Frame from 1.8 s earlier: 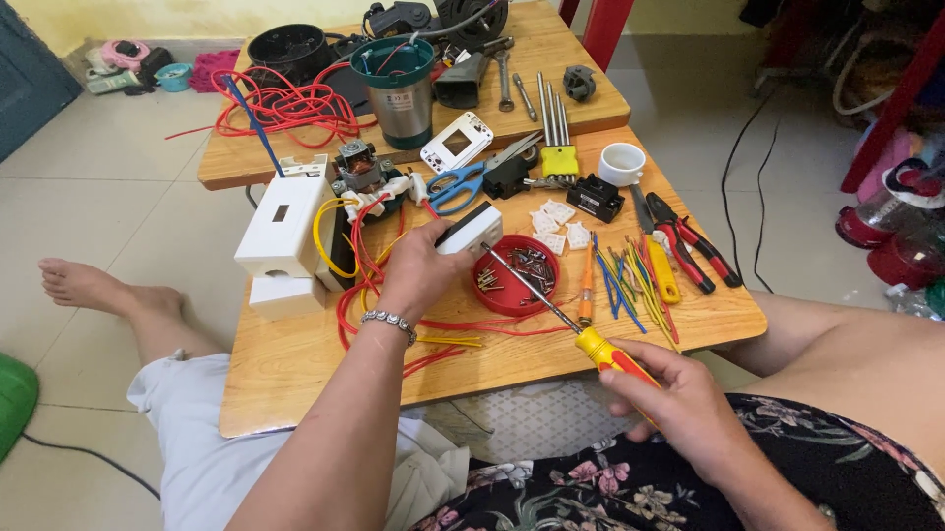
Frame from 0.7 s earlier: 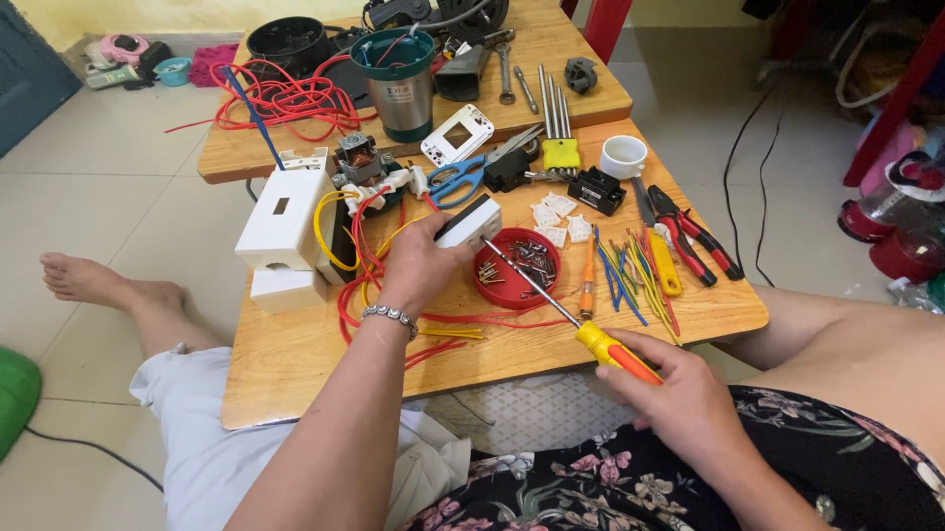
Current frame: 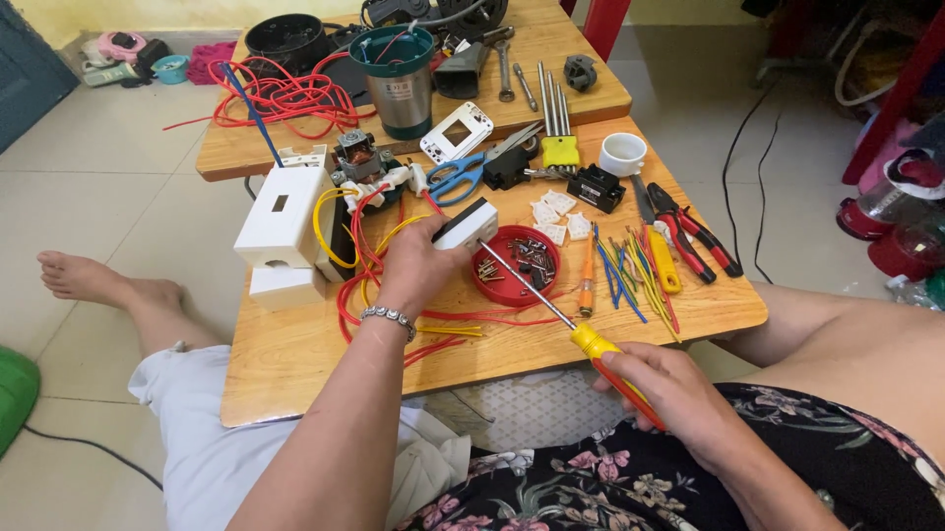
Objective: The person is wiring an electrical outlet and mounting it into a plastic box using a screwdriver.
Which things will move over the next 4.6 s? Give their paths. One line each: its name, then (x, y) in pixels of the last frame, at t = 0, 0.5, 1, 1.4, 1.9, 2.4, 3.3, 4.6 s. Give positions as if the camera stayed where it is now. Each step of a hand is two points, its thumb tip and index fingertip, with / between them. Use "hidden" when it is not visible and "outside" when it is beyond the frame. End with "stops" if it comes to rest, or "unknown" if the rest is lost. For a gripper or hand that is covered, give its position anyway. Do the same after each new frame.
right hand: (608, 354)/(595, 379) (604, 359)/(599, 380) (594, 376)/(593, 355) (601, 352)/(594, 346) (599, 365)/(597, 343) (596, 355)/(593, 342) (615, 343)/(597, 357) (612, 344)/(594, 339)

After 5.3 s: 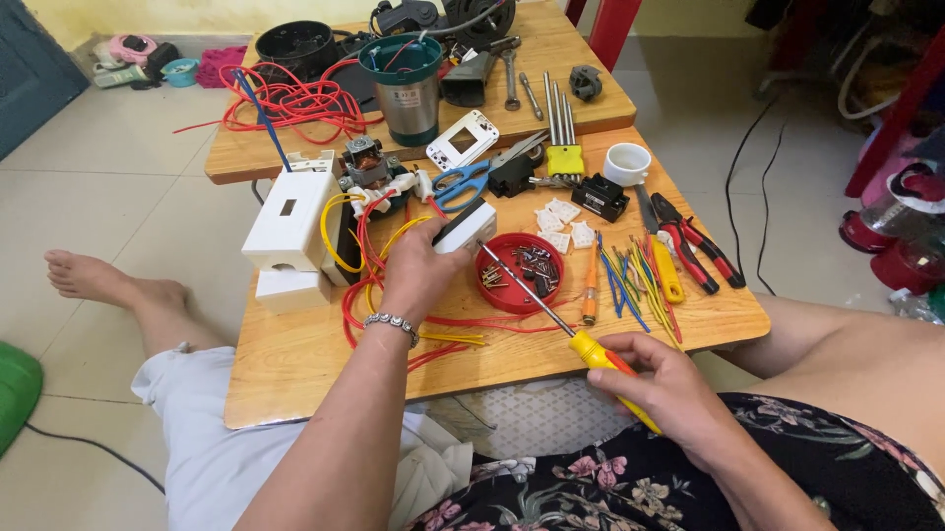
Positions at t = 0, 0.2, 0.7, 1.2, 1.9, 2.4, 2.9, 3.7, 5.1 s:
left hand: (469, 251)/(454, 228) (464, 256)/(451, 229) (464, 257)/(456, 232) (465, 256)/(452, 226) (467, 255)/(455, 226) (471, 255)/(455, 227) (471, 257)/(453, 227) (472, 253)/(453, 228) (458, 234)/(448, 218)
right hand: (597, 378)/(595, 354) (593, 365)/(589, 357) (605, 356)/(589, 362) (595, 371)/(591, 348) (597, 363)/(589, 359) (597, 379)/(598, 348) stops

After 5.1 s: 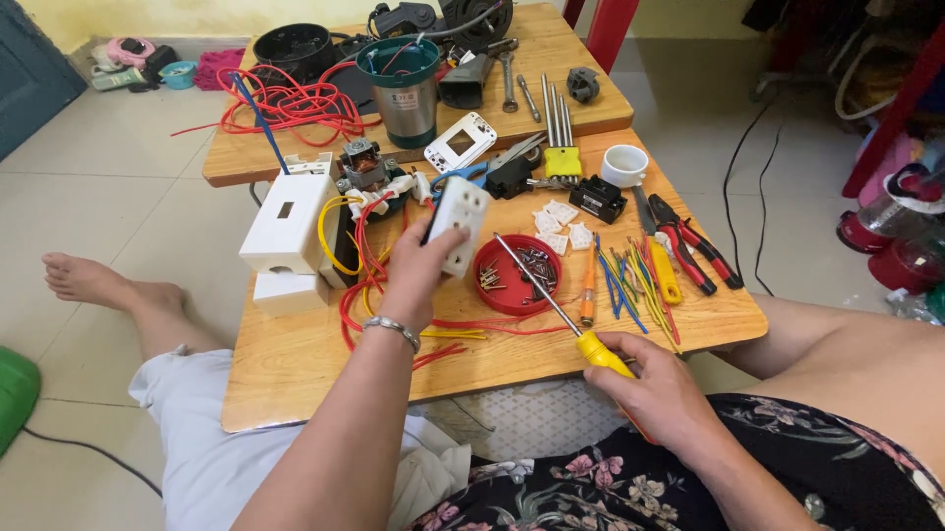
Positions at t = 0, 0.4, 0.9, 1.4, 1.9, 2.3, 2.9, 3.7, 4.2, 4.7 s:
white electrical outlet with black base: (456, 223) (459, 220) (475, 228) (482, 231) (486, 235) (482, 228) (478, 221) stops
yellow and red handled screwdriver: (588, 342) (577, 346) (575, 349) (575, 350) (574, 350) (559, 344) (555, 343) (569, 324) (568, 328) (567, 336)
left hand: (460, 236)/(449, 220) (461, 247)/(444, 219) (463, 255)/(455, 238) (468, 259)/(467, 245) (473, 267)/(466, 241) (471, 262)/(463, 234) (466, 257)/(458, 222) stops
right hand: (593, 375)/(594, 347) (588, 380)/(583, 345) (586, 377)/(584, 350) (588, 371)/(581, 357) (610, 352)/(563, 362) (596, 347)/(543, 354) (571, 350)/(550, 363) (621, 342)/(578, 355) (591, 381)/(582, 316) (582, 382)/(576, 329)

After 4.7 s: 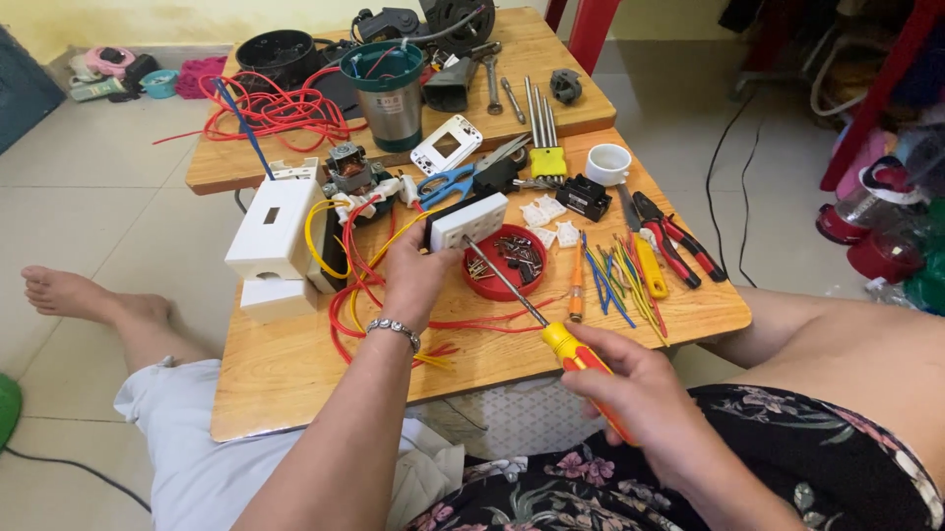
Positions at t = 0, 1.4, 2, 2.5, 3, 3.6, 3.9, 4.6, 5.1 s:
yellow and red handled screwdriver: (555, 335) (558, 335) (562, 324) (570, 326) stops
left hand: (454, 258)/(442, 222) (462, 260)/(455, 233) (464, 247)/(452, 221) (468, 248)/(457, 227) (469, 244)/(457, 220) stops
right hand: (571, 380)/(565, 328) (587, 365)/(564, 334) (576, 370)/(576, 318) (589, 371)/(583, 322) (596, 357)/(568, 309) (581, 355)/(569, 329) (584, 358)/(572, 317) (587, 356)/(583, 313) (582, 369)/(586, 320)

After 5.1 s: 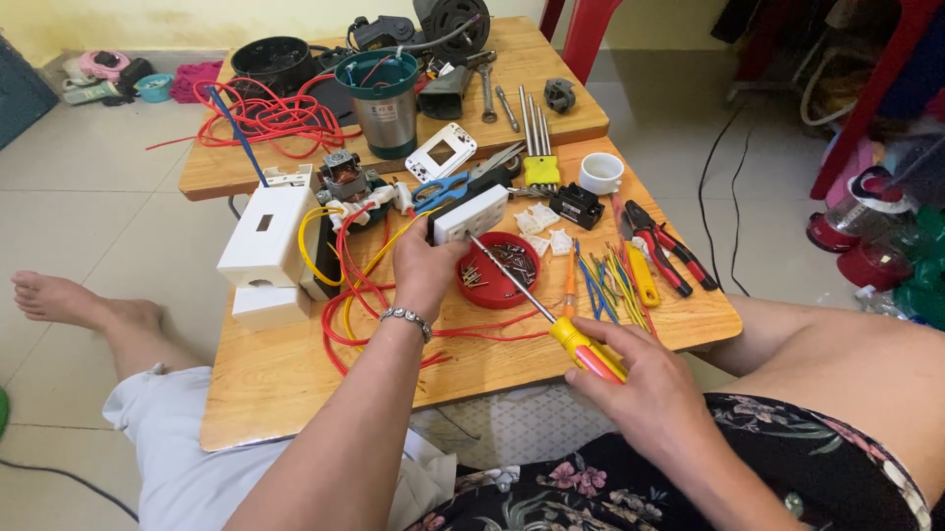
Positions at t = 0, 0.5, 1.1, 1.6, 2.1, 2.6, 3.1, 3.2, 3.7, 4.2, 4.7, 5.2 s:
right hand: (574, 377)/(578, 328) (583, 375)/(570, 319) (577, 369)/(576, 336) (606, 349)/(570, 316) (571, 373)/(575, 323) (586, 380)/(575, 320) (596, 378)/(575, 314) (593, 376)/(596, 326) (602, 351)/(578, 324) (595, 358)/(579, 347) (597, 357)/(578, 353) (596, 358)/(579, 342)

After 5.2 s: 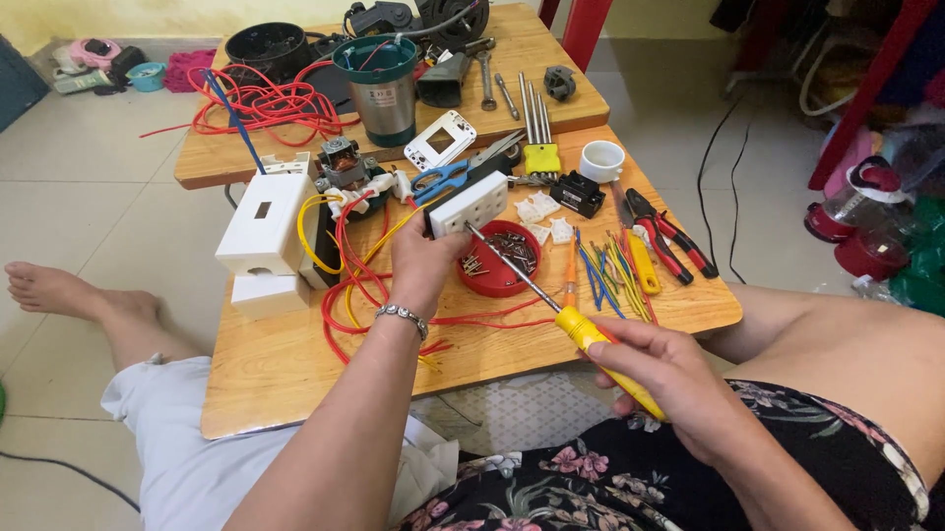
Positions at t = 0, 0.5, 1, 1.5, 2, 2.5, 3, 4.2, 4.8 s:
yellow and red handled screwdriver: (569, 319) (574, 316) (577, 311) (576, 310) (573, 318) (575, 317) (577, 317) (580, 323) (601, 308)
right hand: (596, 348)/(578, 332) (594, 360)/(587, 316) (597, 354)/(591, 313) (604, 329)/(594, 318) (607, 332)/(589, 342) (601, 344)/(588, 327) (600, 354)/(592, 322) (600, 353)/(589, 326) (612, 336)/(614, 313)

